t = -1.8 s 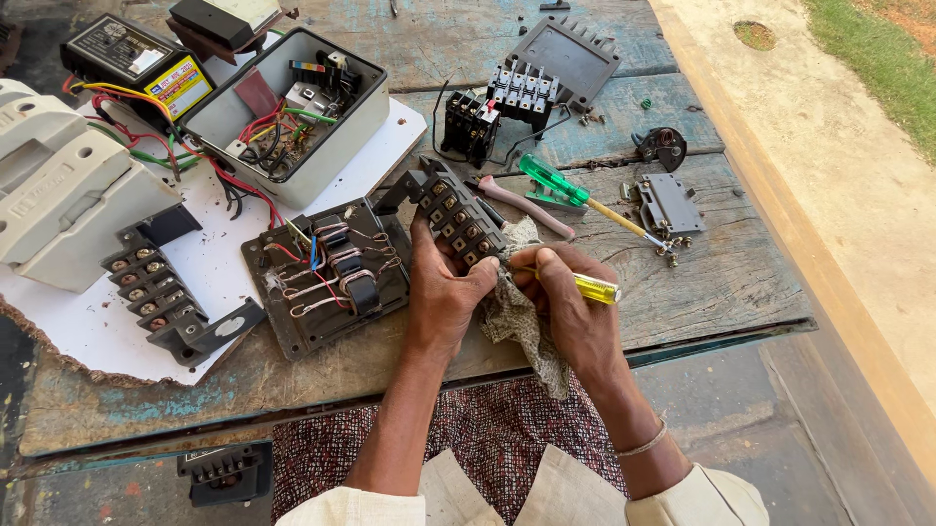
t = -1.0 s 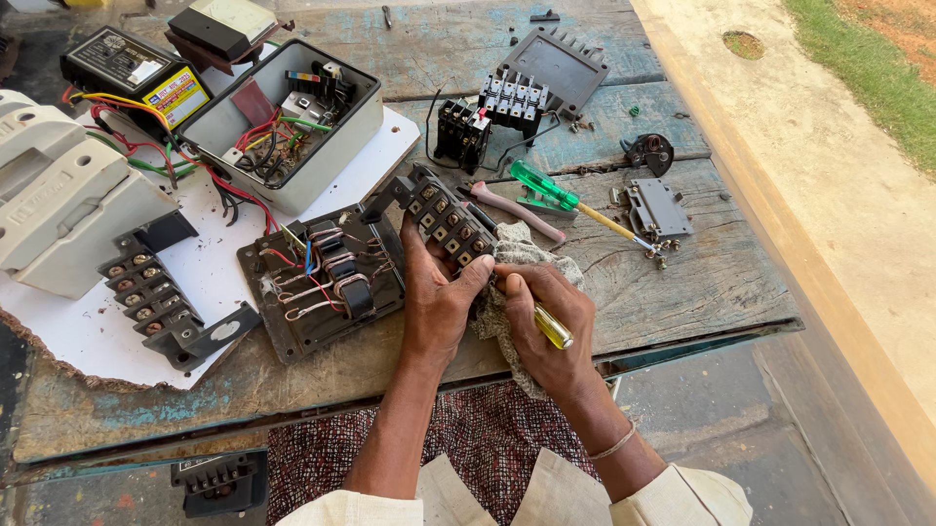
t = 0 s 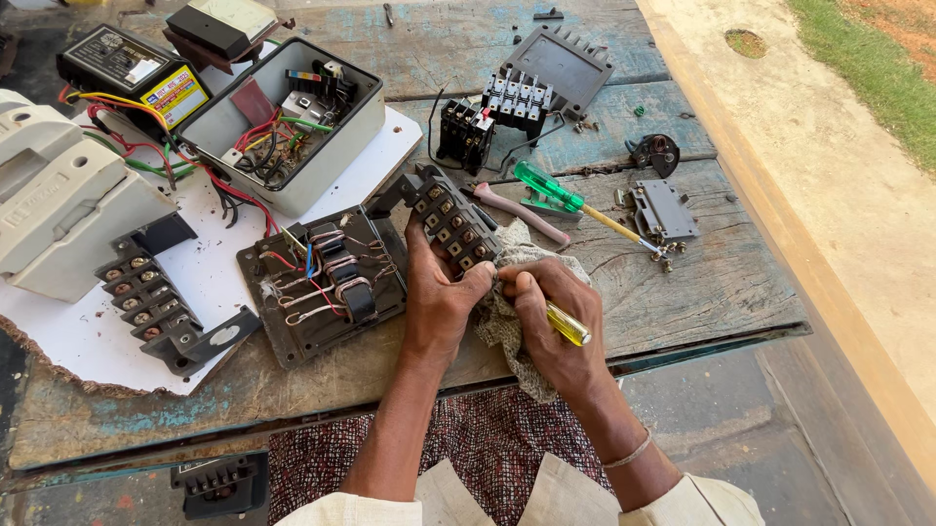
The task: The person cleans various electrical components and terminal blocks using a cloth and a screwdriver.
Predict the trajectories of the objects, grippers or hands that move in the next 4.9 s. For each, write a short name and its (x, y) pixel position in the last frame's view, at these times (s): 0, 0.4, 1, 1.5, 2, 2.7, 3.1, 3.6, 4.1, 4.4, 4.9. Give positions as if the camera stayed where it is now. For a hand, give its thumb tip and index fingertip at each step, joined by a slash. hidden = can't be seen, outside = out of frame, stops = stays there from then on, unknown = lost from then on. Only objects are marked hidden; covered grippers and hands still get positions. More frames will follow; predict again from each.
yellow-handled screwdriver: (554, 314) (589, 317) (541, 314) (561, 320) (540, 297) (531, 284) (570, 287) (566, 294) (563, 298) (574, 293) (562, 302)
right hand: (526, 273)/(510, 273) (568, 286)/(539, 287) (512, 293)/(503, 283) (525, 300)/(513, 291) (500, 290)/(520, 255) (497, 278)/(511, 256) (559, 254)/(515, 272) (535, 266)/(504, 281) (534, 266)/(503, 280) (540, 269)/(514, 295) (515, 291)/(536, 263)

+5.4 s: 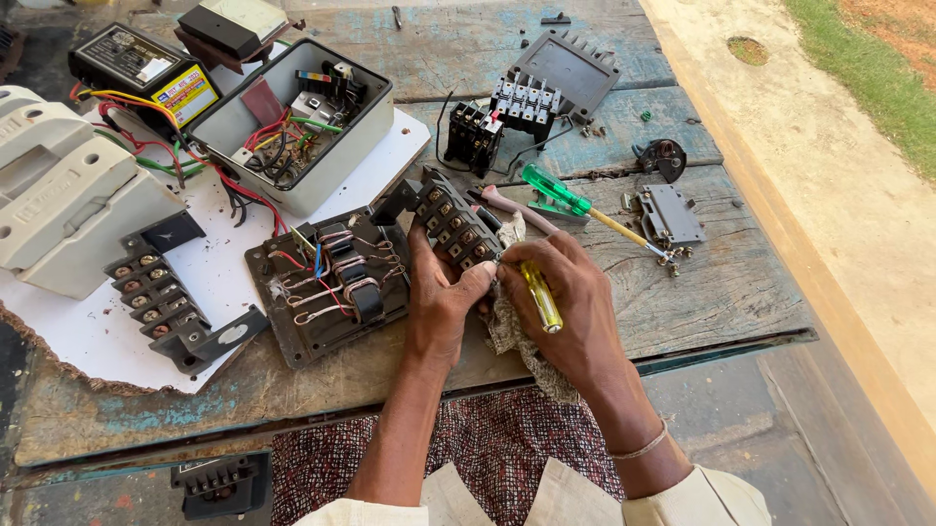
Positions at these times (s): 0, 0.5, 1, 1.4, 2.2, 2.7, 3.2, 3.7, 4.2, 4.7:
yellow-handled screwdriver: (538, 289) (588, 298) (562, 300) (543, 327) (549, 326) (579, 317) (624, 294) (529, 280) (536, 283) (628, 253)
grey checked cloth rag: (516, 316) (530, 317) (527, 321) (532, 287) (532, 289) (529, 303) (541, 300) (520, 292) (504, 302) (552, 266)
left hand: (488, 268)/(451, 206) (494, 273)/(453, 208) (499, 273)/(451, 201) (501, 274)/(448, 202) (500, 272)/(440, 202) (501, 270)/(445, 201) (475, 259)/(442, 204) (471, 253)/(445, 205) (472, 251)/(437, 198) (488, 251)/(440, 198)
right hand: (506, 273)/(515, 254) (569, 267)/(534, 275) (529, 287)/(531, 271) (518, 299)/(526, 297) (517, 300)/(525, 297) (551, 279)/(560, 276) (569, 272)/(592, 249) (497, 268)/(502, 244) (506, 278)/(511, 256) (571, 219)/(589, 216)

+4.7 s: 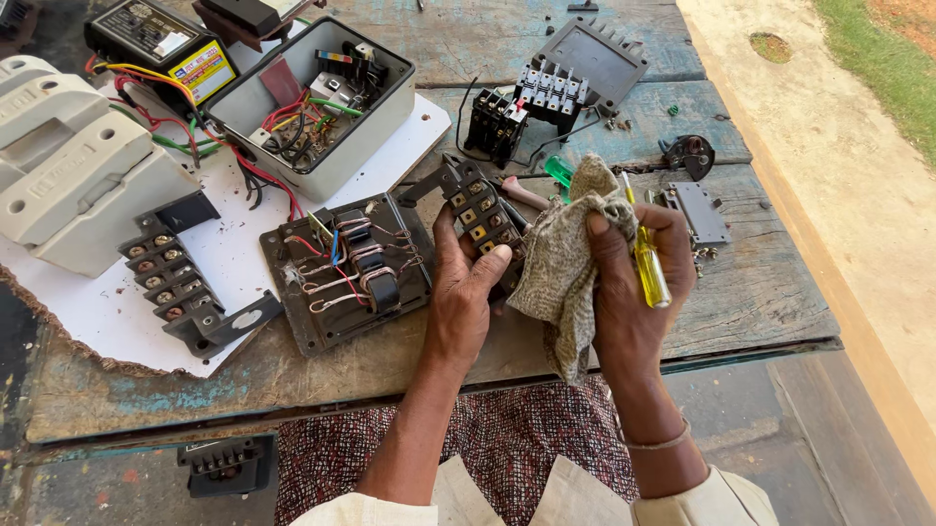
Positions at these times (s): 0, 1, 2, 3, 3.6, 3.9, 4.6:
black terminal block with bracket: (481, 221) (488, 238) (485, 236) (509, 229) (511, 227) (511, 248) (510, 246)
yellow-handled screwdriver: (646, 256) (588, 245) (613, 292) (546, 315) (561, 313) (591, 277) (572, 297)
grey checked cloth rag: (567, 266) (547, 286) (557, 285) (515, 283) (524, 286) (550, 287) (531, 274)
left hand: (501, 248)/(453, 193) (467, 237)/(476, 204) (471, 246)/(470, 200) (493, 252)/(500, 208) (498, 259)/(499, 205) (510, 258)/(510, 210) (518, 266)/(514, 216)
right hand: (589, 219)/(608, 216) (537, 232)/(556, 218) (585, 293)/(584, 264) (534, 311)/(514, 289) (532, 298)/(537, 283) (556, 270)/(571, 240) (552, 295)/(551, 263)

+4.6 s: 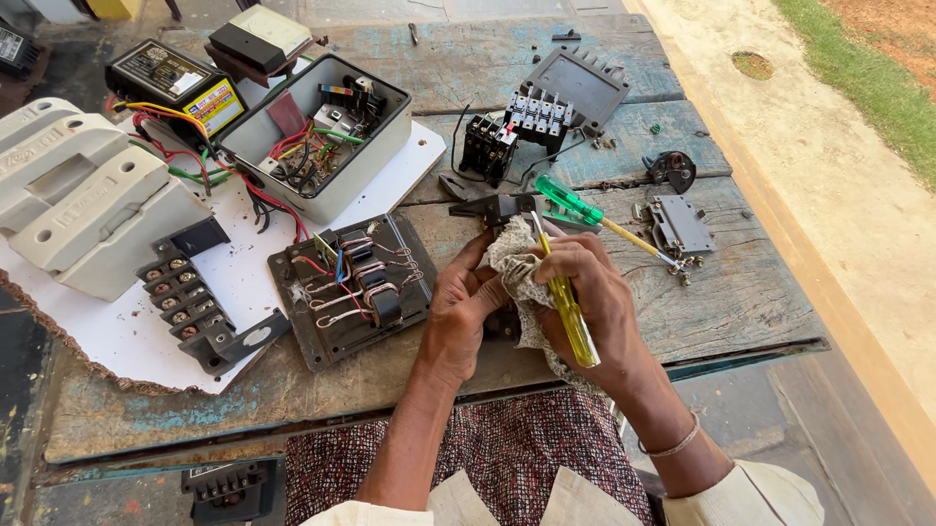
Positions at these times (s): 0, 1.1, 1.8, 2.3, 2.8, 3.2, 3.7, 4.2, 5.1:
black terminal block with bracket: (506, 256) (511, 247) (521, 269) (512, 247) (513, 258) (509, 249) (499, 237) (537, 260) (553, 271)
yellow-handled screwdriver: (566, 301) (585, 289) (650, 257) (600, 282) (568, 233) (571, 267) (571, 290) (581, 192) (587, 189)
grey checked cloth rag: (526, 281) (538, 286) (589, 281) (537, 283) (539, 272) (535, 295) (522, 291) (585, 268) (578, 257)
left hand: (514, 274)/(509, 227) (515, 279)/(514, 234) (515, 279)/(515, 232) (510, 274)/(503, 226) (512, 275)/(503, 227) (506, 270)/(499, 224) (506, 273)/(481, 214) (538, 291)/(508, 224) (549, 304)/(524, 236)
right hand: (548, 301)/(545, 269) (554, 284)/(564, 262) (603, 238)/(633, 232) (534, 287)/(559, 269) (540, 208)/(556, 201) (548, 244)/(560, 233) (541, 257)/(560, 258) (542, 219)/(547, 185) (539, 187)/(556, 184)

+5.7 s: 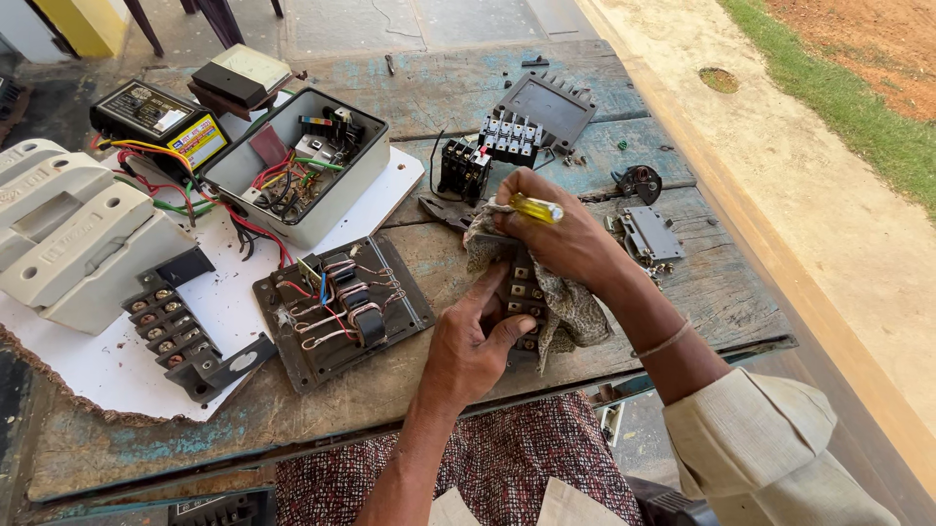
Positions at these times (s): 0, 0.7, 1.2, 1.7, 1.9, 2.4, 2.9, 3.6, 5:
black terminal block with bracket: (522, 295) (504, 311) (498, 285) (473, 285) (476, 296) stops
yellow-handled screwdriver: (529, 207) (518, 280) (625, 243) (551, 313) (566, 310) (556, 331) (552, 367) (561, 311) (499, 293)
grey checked cloth rag: (559, 289) (518, 296) (578, 283) (540, 304) (546, 309) (551, 301) (524, 295) (527, 285) (534, 313)
left hand: (538, 320)/(508, 255) (517, 299)/(501, 266) (510, 300)/(481, 249) (495, 307)/(468, 285) (494, 318)/(463, 302) (495, 385)/(467, 241) (498, 370)/(448, 239) (476, 373)/(445, 241) (474, 376)/(446, 231)
right hand: (499, 220)/(505, 214) (488, 277)/(495, 261) (606, 236)/(612, 221) (546, 319)/(528, 292) (548, 300)/(537, 281) (541, 331)/(535, 305) (523, 347)/(514, 333) (543, 306)/(533, 289) (496, 286)/(486, 270)

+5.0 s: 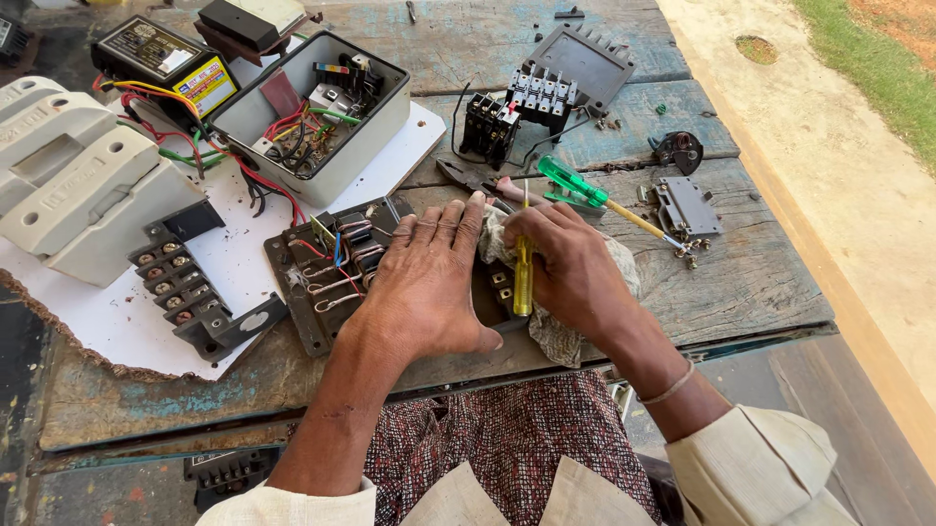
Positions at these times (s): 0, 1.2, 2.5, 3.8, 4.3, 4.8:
yellow-handled screwdriver: (524, 263) (540, 254) (592, 260) (593, 280) (524, 290) (501, 277)
grey checked cloth rag: (560, 286) (554, 268) (570, 266) (573, 280) (561, 289) (569, 287)
right hand: (520, 256)/(511, 238) (526, 245)/(525, 224) (564, 256)/(575, 243) (590, 279)/(586, 266) (504, 295)/(511, 270) (494, 273)/(498, 260)

